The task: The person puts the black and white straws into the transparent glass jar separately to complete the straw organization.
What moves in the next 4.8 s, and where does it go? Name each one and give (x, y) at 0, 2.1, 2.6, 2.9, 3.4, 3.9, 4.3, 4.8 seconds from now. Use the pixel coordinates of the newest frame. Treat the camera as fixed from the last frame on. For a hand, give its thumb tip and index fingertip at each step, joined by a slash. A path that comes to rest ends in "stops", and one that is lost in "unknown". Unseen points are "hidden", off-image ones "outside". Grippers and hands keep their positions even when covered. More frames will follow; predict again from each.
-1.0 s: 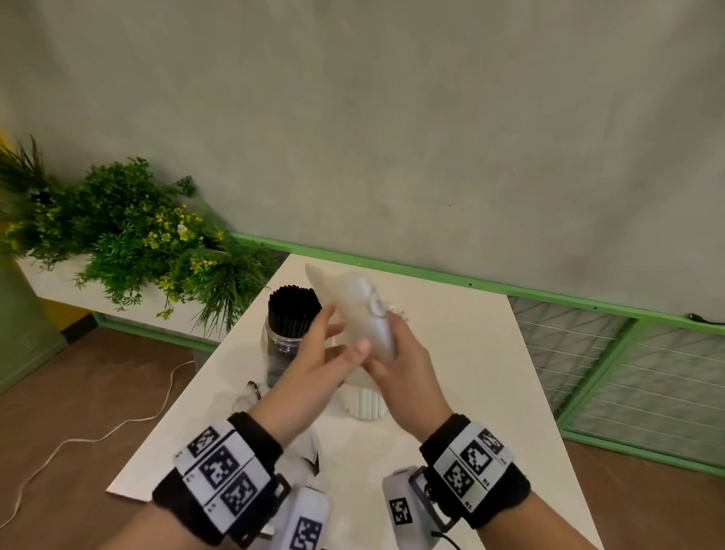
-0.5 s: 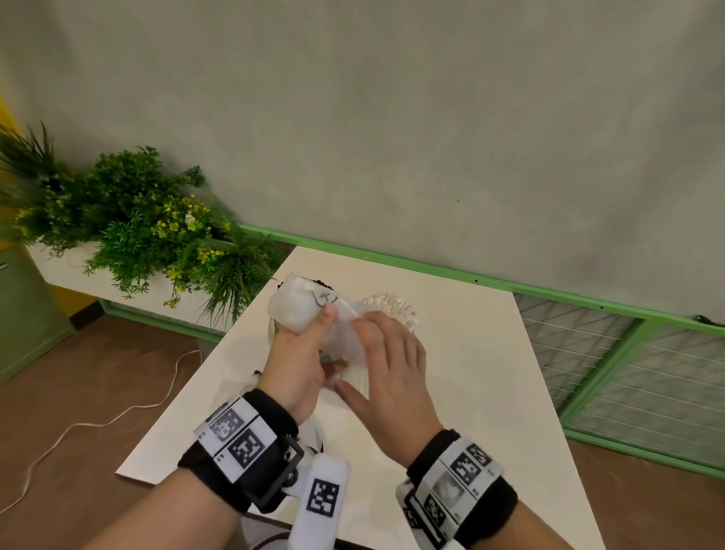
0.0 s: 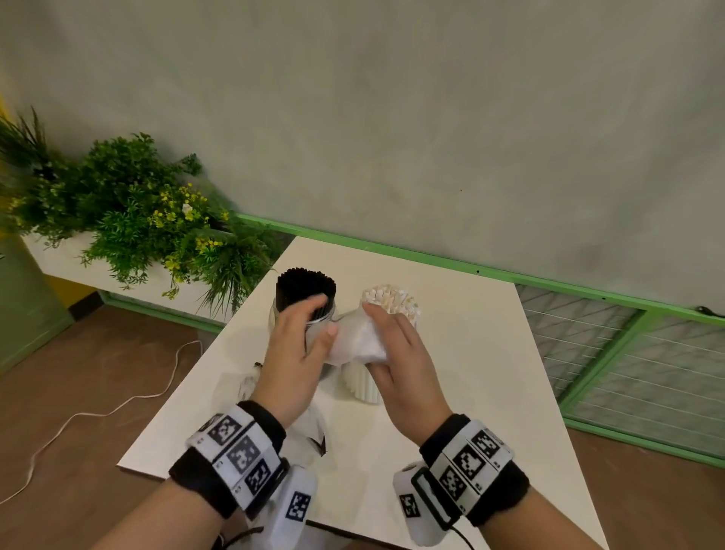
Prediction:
frosted white plastic bag: (351, 339) hidden outside stops
frosted black-zip bag marked Dazy: (297, 425) (297, 425) (297, 425) (297, 425) (286, 432) (300, 433) (316, 445) (342, 451)

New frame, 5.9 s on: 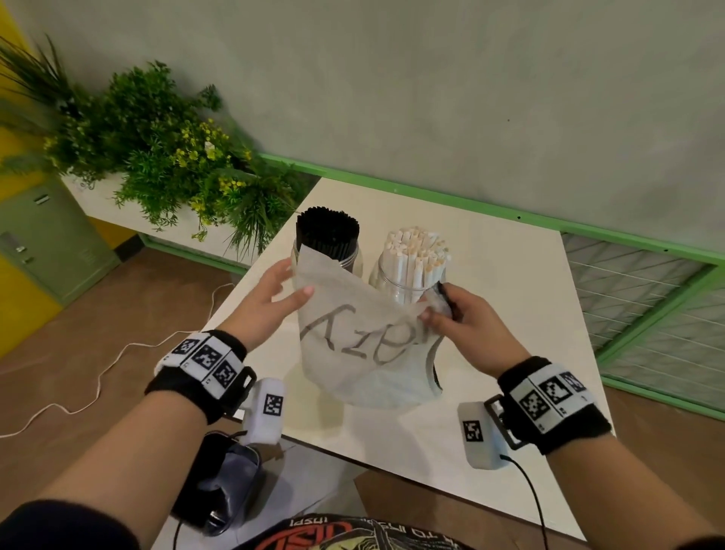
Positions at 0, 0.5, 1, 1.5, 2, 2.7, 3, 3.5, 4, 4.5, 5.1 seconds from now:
frosted black-zip bag marked Dazy: (366, 338) (382, 361) (390, 346) (389, 344) (376, 384) (370, 385) (361, 395) (352, 399) (364, 393) (363, 387) (352, 399)
left hand: (315, 286)/(297, 259) (319, 285)/(335, 267) (293, 279)/(292, 292) (270, 266)/(269, 284) (279, 377)/(285, 373) (332, 384)/(327, 395) (294, 401)/(270, 389) (303, 465)/(320, 397) (266, 419)/(281, 395) (254, 370)/(255, 391) (242, 383)/(234, 397)
right hand: (421, 312)/(423, 311) (449, 320)/(440, 311) (490, 308)/(478, 300) (515, 295)/(521, 288) (421, 432)/(436, 417) (401, 431)/(408, 401) (465, 411)/(466, 388) (384, 500)/(367, 421) (429, 423)/(431, 421) (457, 365)/(445, 372) (447, 352)/(461, 338)

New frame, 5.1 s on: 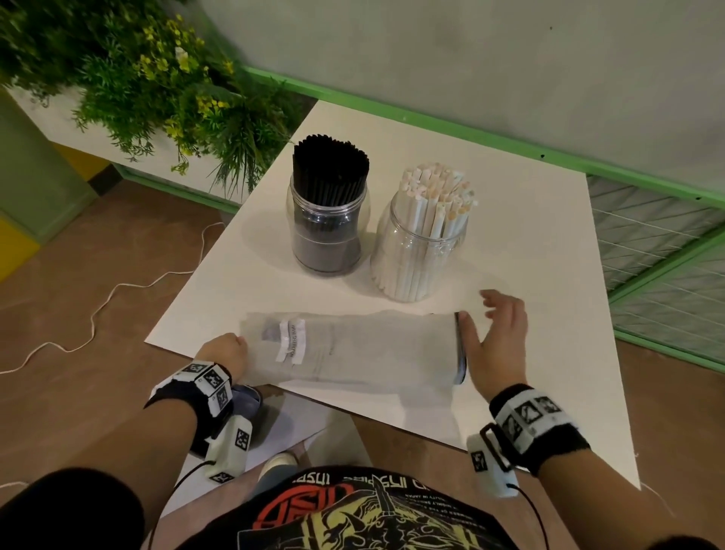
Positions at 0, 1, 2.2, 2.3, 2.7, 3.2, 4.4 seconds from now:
frosted black-zip bag marked Dazy: (355, 349) (342, 349) (387, 291) (392, 290) (400, 267) (350, 280) hidden
left hand: (238, 336)/(231, 349) (296, 389)/(310, 345) (361, 309)/(394, 280) (360, 306)/(383, 277) (399, 306)/(372, 250) (348, 257)/(350, 249) unknown
right hand: (465, 311)/(482, 295) (364, 382)/(385, 332) (384, 285)/(374, 275) (394, 290)/(381, 280) (409, 282)/(406, 268) (365, 305)/(389, 266) unknown

